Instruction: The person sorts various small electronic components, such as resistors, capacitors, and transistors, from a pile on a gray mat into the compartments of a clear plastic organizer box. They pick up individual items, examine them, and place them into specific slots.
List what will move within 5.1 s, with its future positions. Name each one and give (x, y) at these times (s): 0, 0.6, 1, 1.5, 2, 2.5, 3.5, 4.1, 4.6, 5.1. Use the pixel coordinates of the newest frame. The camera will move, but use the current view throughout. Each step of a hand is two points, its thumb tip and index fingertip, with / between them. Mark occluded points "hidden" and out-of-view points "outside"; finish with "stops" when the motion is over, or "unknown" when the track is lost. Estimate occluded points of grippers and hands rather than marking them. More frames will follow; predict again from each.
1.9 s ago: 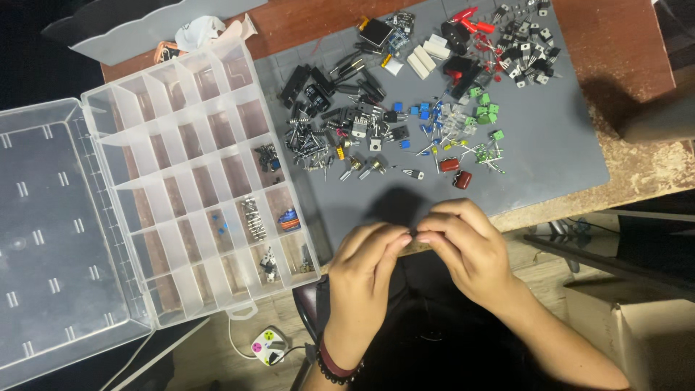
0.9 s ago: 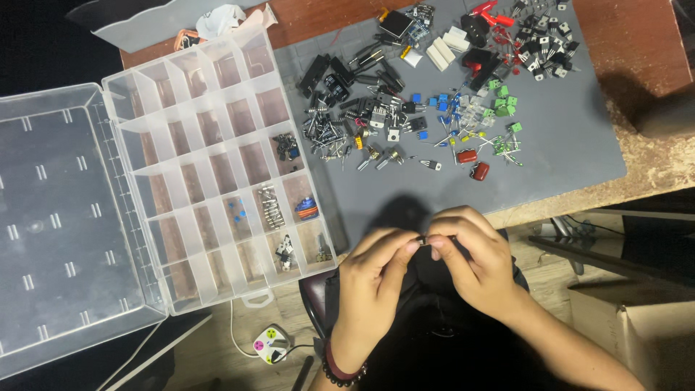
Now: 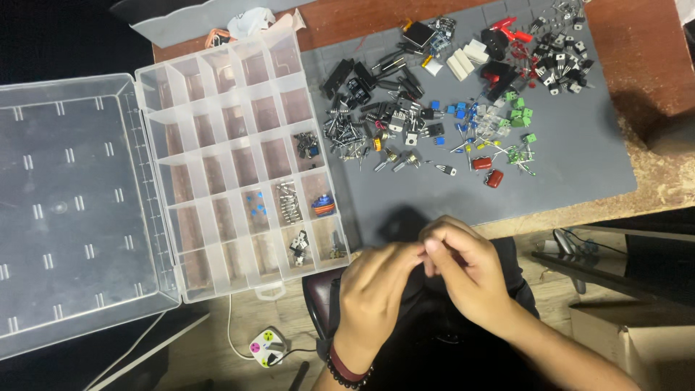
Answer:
small three-legged transistor: (426, 242) (409, 256) hidden hidden hidden hidden hidden hidden hidden hidden
small three-legged transistor: (447, 169) (447, 169) (447, 169) (447, 169) (447, 171) (433, 217) (426, 224) (420, 241) (410, 251) hidden
left hand: (416, 258)/(419, 248) (406, 270)/(406, 248) (361, 267)/(357, 260) (290, 251)/(282, 238) (410, 241)/(410, 228) (424, 218)/(430, 212) (413, 228)/(420, 240) (414, 239)/(418, 235) (407, 251)/(403, 243) (382, 272)/(378, 263)
right hand: (429, 239)/(427, 263) (418, 252)/(416, 256) (382, 296)/(378, 300) (429, 241)/(429, 238) (450, 179)/(451, 165) (434, 215)/(432, 209) (434, 233)/(433, 217) (424, 235)/(410, 245) (413, 243)/(408, 268) (385, 258)/(380, 315)

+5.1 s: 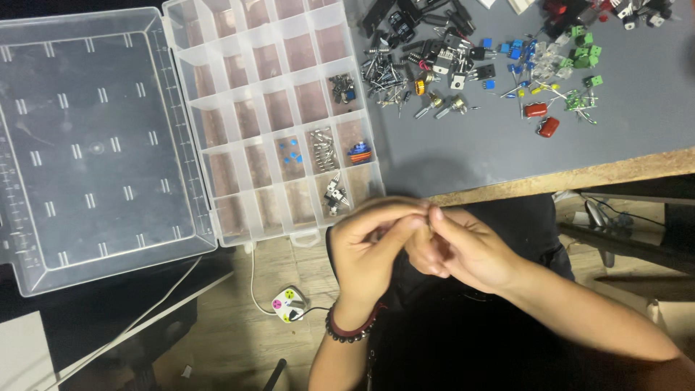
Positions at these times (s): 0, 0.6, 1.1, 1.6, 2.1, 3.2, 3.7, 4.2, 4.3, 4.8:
left hand: (430, 215)/(426, 205) (322, 188)/(322, 183) (325, 188)/(327, 180) (380, 192)/(384, 194) (402, 188)/(406, 190) (409, 200)/(415, 202) (409, 202)/(415, 204) (412, 200)/(418, 202) (415, 201)/(420, 201) (459, 188)/(460, 174)
right hand: (431, 203)/(423, 261) (460, 191)/(454, 223) (539, 149)/(528, 182) (636, 11)/outside (642, 11)/outside outside outside outside outside (500, 141)/(501, 131)

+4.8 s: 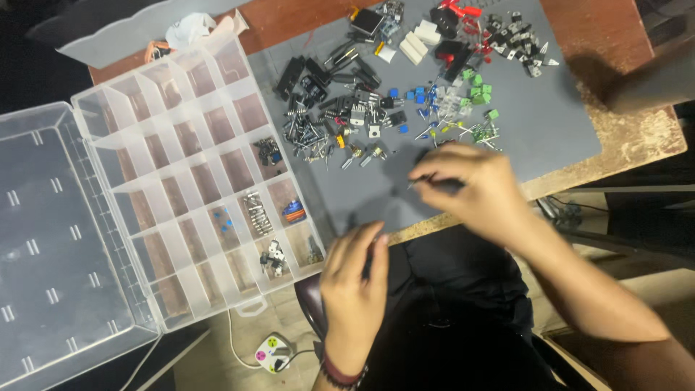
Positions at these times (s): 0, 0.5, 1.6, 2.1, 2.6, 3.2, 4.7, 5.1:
small three-legged transistor: (417, 181) (394, 189) (391, 196) (399, 205) (397, 201) (397, 201) (395, 203) (397, 240)
left hand: (381, 239)/(380, 225) (391, 203)/(385, 185) (381, 197)/(384, 197) (390, 209)/(392, 199) (390, 206)/(391, 197) (388, 207)/(391, 201) (388, 206)/(390, 201) (379, 249)/(380, 246)
right hand: (415, 184)/(413, 177) (397, 189)/(392, 177) (395, 191)/(390, 186) (401, 200)/(400, 202) (398, 198)/(396, 196) (398, 194)/(399, 196) (397, 201)/(397, 201) (412, 231)/(403, 210)

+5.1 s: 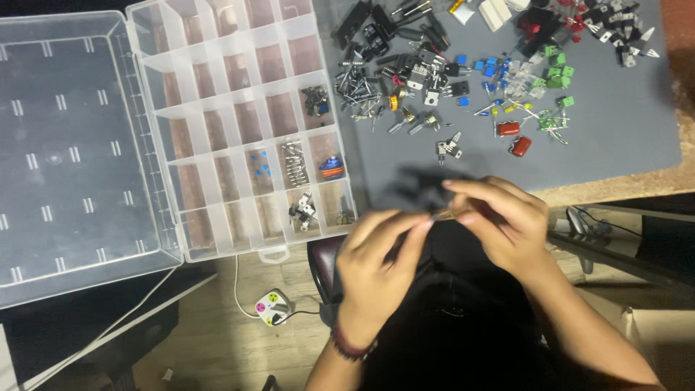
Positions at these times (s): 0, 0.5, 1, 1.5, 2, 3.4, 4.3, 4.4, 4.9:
small three-legged transistor: (441, 215) (301, 205) hidden hidden hidden hidden hidden hidden hidden
small three-legged transistor: hidden hidden hidden (452, 153) (454, 192) (442, 215) (424, 229) hidden hidden
left hand: (421, 220)/(422, 217) (297, 210)/(292, 226) (304, 210)/(298, 222) (403, 219)/(398, 221) (443, 200)/(446, 187) (428, 214)/(433, 209) (417, 232)/(415, 225) (421, 246)/(421, 235) (407, 248)/(404, 244)
right hand: (458, 208)/(450, 186) (479, 196)/(473, 198) (472, 173)/(477, 162) (457, 162)/(460, 156) (455, 197)/(459, 191) (450, 216)/(449, 215) (428, 231)/(406, 234) (431, 244)/(401, 242) (405, 255)/(402, 259)

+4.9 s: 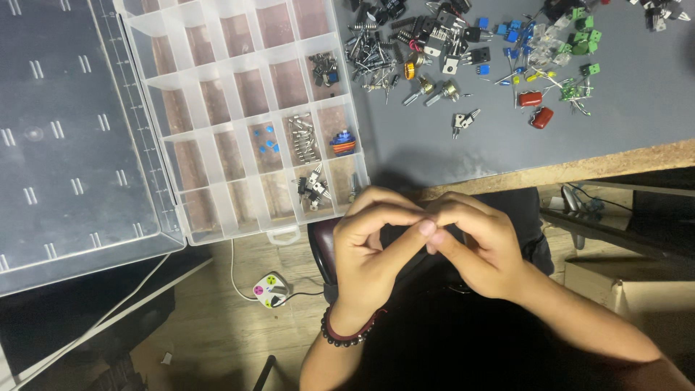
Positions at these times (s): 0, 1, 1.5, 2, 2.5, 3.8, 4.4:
left hand: (433, 224)/(430, 219) (309, 197)/(303, 184) (373, 207)/(372, 196) (438, 229)/(441, 221) (469, 133)/(479, 109) (471, 137)/(476, 129) (460, 128)/(467, 122)
right hand: (428, 232)/(423, 236) (473, 182)/(473, 204) (462, 135)/(469, 109) (479, 123)/(484, 121) (487, 114)/(496, 123) (474, 124)/(476, 105) (467, 135)/(468, 117)

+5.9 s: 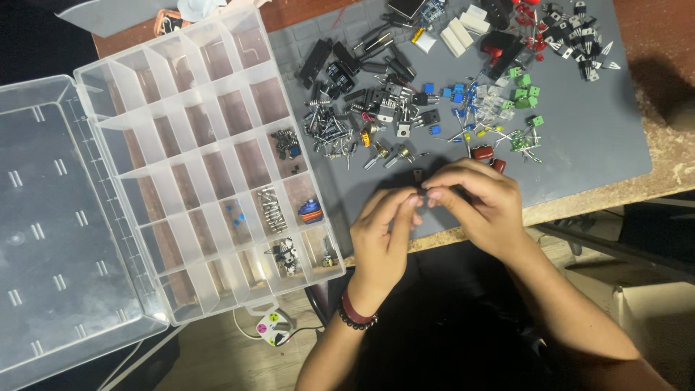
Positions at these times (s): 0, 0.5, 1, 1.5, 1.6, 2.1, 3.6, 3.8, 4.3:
small three-legged transistor: (422, 192) (423, 198) (350, 227) (282, 255) hidden hidden hidden hidden hidden
small three-legged transistor: (418, 176) (418, 176) (418, 176) (418, 176) (418, 176) (433, 184) (427, 190) (411, 188) (420, 197)
left hand: (410, 198)/(419, 192) (416, 198)/(426, 200) (353, 281)/(355, 268) (273, 259)/(268, 251) (266, 256)/(259, 247) (413, 259)/(414, 242) (426, 194)/(429, 176) (409, 190)/(419, 177) (405, 198)/(408, 165)
right hand: (428, 188)/(425, 187) (426, 193)/(425, 192) (448, 175)/(438, 186) (430, 180)/(432, 193) (429, 180)/(430, 191) (437, 193)/(432, 182) (433, 184)/(425, 194) (441, 183)/(434, 174) (430, 190)/(425, 183)

